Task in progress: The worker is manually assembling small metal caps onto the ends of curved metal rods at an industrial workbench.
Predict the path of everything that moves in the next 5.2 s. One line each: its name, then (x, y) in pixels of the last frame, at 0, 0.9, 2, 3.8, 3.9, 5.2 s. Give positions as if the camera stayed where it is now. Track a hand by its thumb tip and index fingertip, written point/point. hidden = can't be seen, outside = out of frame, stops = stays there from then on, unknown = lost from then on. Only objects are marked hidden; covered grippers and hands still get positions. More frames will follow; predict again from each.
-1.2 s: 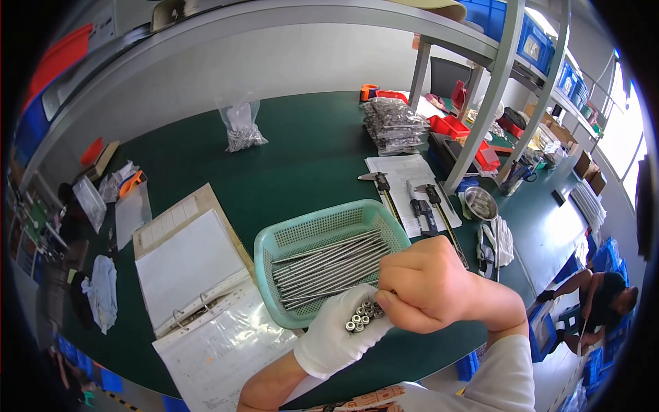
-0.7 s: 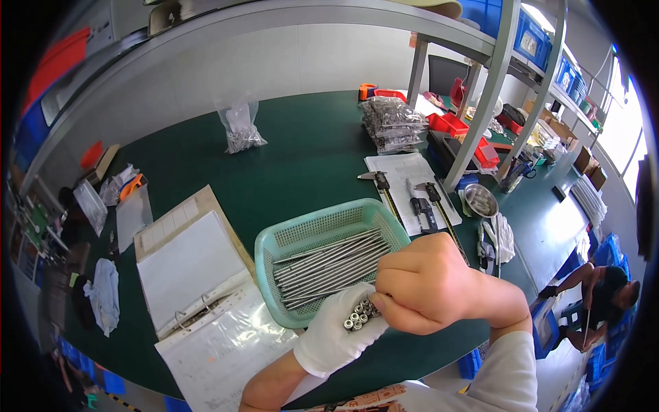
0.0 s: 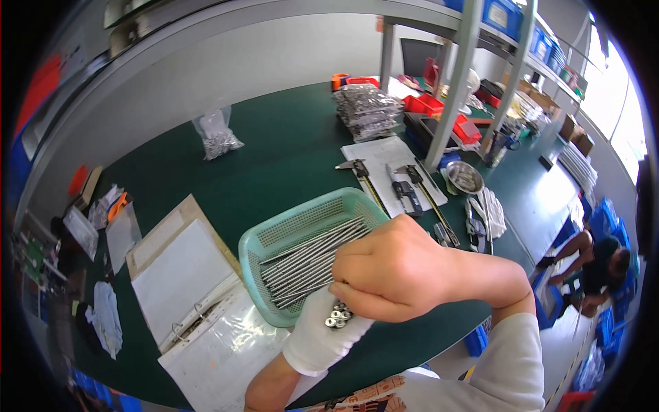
bundle of metal rods: (339, 314) (318, 311) (339, 305) stops
left hand: (373, 308)/(365, 299) (346, 301)/(325, 302) (371, 304)/(364, 290) (365, 296)/(363, 281) stops
right hand: (351, 283)/(363, 278) (464, 286)/(462, 282) (352, 282)/(343, 270) (354, 271)/(358, 267) (353, 271)/(358, 267) (358, 280)/(362, 275)

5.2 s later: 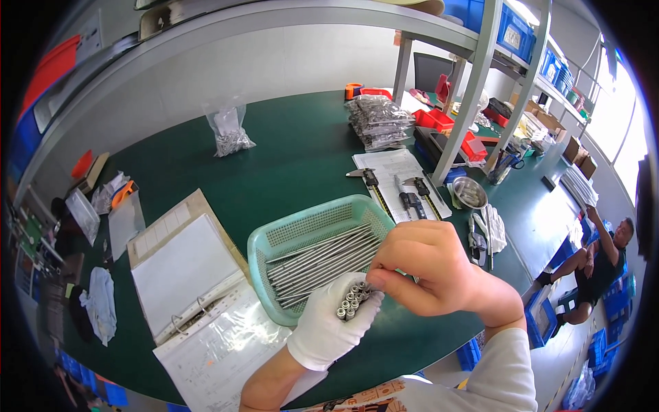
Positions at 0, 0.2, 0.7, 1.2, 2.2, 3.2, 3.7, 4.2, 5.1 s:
bundle of metal rods: (352, 301) (352, 302) (349, 302) (348, 302) (348, 315) (356, 359) (361, 367) (362, 371) (365, 365)
small thin metal pin: (367, 286) (366, 289) (368, 285) (375, 282) hidden (405, 357) (405, 372) (403, 374) (400, 376)
left hand: (377, 299)/(375, 285) (377, 302)/(375, 285) (377, 301)/(375, 285) (371, 300)/(374, 284) (378, 317)/(380, 303) (373, 369)/(391, 355) (372, 379)/(396, 366) (374, 381)/(397, 370) (384, 373)/(400, 363)
right hand: (375, 277)/(380, 272) (375, 282)/(379, 279) (377, 277)/(383, 274) (381, 272)/(393, 268) (401, 285)/(411, 283) (409, 354)/(416, 346) (410, 370)/(420, 358) unknown

